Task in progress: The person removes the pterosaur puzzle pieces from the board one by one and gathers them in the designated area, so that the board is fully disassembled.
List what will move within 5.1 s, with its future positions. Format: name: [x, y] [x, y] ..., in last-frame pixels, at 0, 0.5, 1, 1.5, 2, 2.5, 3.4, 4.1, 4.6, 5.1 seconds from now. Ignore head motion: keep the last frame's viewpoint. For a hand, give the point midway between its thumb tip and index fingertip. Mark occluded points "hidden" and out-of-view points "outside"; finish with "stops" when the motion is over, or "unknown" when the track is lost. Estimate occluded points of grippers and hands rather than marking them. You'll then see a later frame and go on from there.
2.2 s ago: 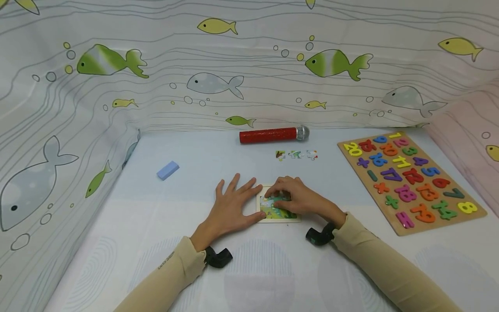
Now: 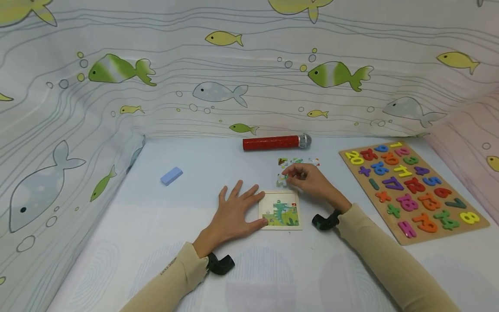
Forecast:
right hand: [281, 179] [282, 176] [283, 174] [282, 178] [282, 176] [285, 173] [276, 206] stops

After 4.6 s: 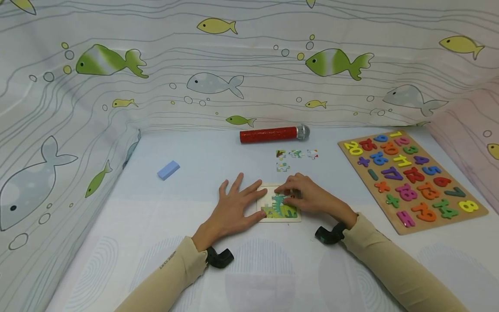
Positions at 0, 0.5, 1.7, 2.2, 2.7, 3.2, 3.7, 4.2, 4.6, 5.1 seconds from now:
teal puzzle piece: [278, 202] [278, 202] [279, 201] [277, 201] [277, 200] [277, 199] [283, 192] [295, 179] [297, 173] [297, 170]
right hand: [274, 198] [275, 198] [275, 199] [272, 200] [271, 201] [273, 199] [280, 189] [292, 177] [295, 173] [294, 169]

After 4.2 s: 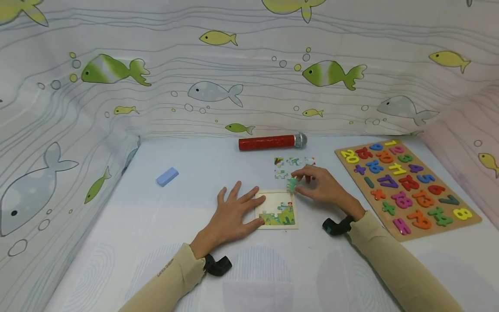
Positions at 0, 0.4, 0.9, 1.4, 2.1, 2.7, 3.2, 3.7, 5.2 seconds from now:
teal puzzle piece: [292, 185] [295, 179] [295, 176] stops
right hand: [290, 183] [293, 179] [292, 176] [292, 174] [294, 173] [288, 195] [280, 209] [279, 210] [283, 200]

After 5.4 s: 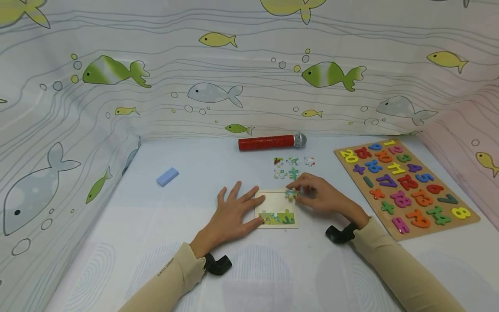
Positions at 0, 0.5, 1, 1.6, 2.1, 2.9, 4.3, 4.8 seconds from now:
puzzle piece with red spot: [292, 193] [303, 183] [309, 178] stops
right hand: [287, 194] [301, 184] [308, 177] [307, 175] [306, 174] [298, 176] [263, 218] [264, 217]

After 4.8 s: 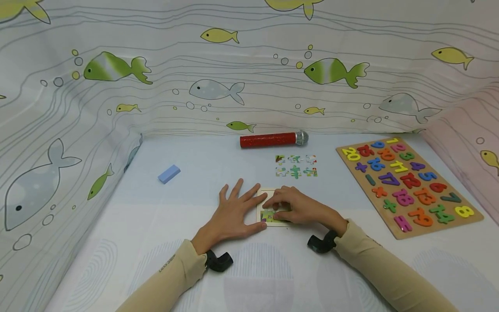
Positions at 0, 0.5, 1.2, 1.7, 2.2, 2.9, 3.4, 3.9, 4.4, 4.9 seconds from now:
yellow-green corner puzzle piece: [267, 217] [267, 217] [267, 214] [267, 214] [272, 203] [286, 185] stops
right hand: [265, 215] [265, 214] [264, 214] [262, 211] [269, 196] [284, 179] [282, 181] [280, 187] [277, 186] [281, 188]

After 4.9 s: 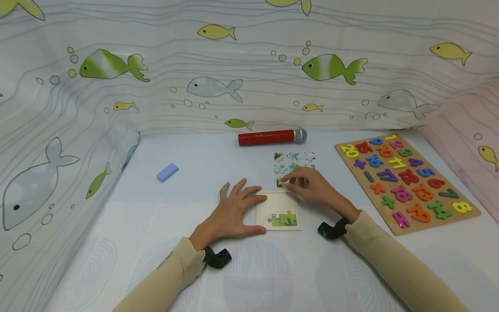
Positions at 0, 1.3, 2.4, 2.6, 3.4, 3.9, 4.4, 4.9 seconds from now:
green and teal edge puzzle piece: [277, 220] [277, 220] [277, 221] [277, 220] [276, 220] [286, 200] [299, 185] [299, 185]
right hand: [280, 186] [274, 220] [274, 220] [273, 221] [271, 217] [282, 196] [295, 183] [294, 181]

